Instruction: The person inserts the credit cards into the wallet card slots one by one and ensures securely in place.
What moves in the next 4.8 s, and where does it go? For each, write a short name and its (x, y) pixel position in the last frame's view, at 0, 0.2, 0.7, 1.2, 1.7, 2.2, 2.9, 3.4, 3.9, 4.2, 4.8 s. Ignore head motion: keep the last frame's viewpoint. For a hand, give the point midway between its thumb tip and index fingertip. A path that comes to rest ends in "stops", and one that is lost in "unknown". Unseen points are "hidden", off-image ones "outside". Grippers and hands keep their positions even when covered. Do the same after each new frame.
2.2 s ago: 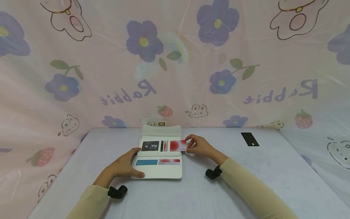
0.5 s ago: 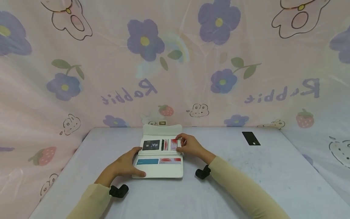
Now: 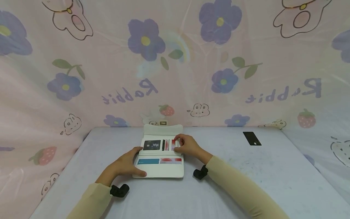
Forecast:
right hand: (175, 146) (175, 146) (177, 145) (185, 143) (194, 142) (202, 141) (215, 138) (227, 136) (241, 135) (247, 137) (250, 140)

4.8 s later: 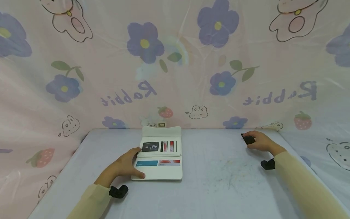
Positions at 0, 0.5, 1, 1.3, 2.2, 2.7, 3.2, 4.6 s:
black chip card: (249, 140) (249, 139) (248, 139) (248, 139) (248, 139) (247, 138) (249, 139) (235, 143)
right hand: (247, 142) (247, 141) (248, 141) (249, 140) (249, 141) (248, 139) (248, 134) (233, 136)

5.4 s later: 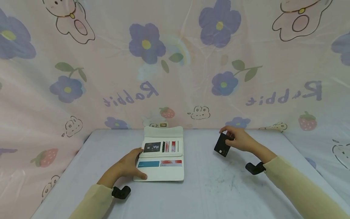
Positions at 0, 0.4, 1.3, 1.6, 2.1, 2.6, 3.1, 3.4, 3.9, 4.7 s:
black chip card: (224, 145) (213, 144) (192, 143) (188, 144) stops
right hand: (225, 137) (218, 137) (200, 139) (196, 140) (196, 143) (197, 143) (198, 143) (198, 143) (198, 145) (197, 141)

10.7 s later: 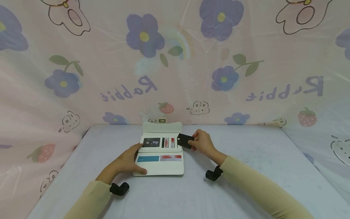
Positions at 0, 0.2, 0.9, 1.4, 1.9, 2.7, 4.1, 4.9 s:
right hand: (192, 140) (192, 142) (193, 142) (193, 142) (193, 140) (195, 145) (184, 143) (183, 144)

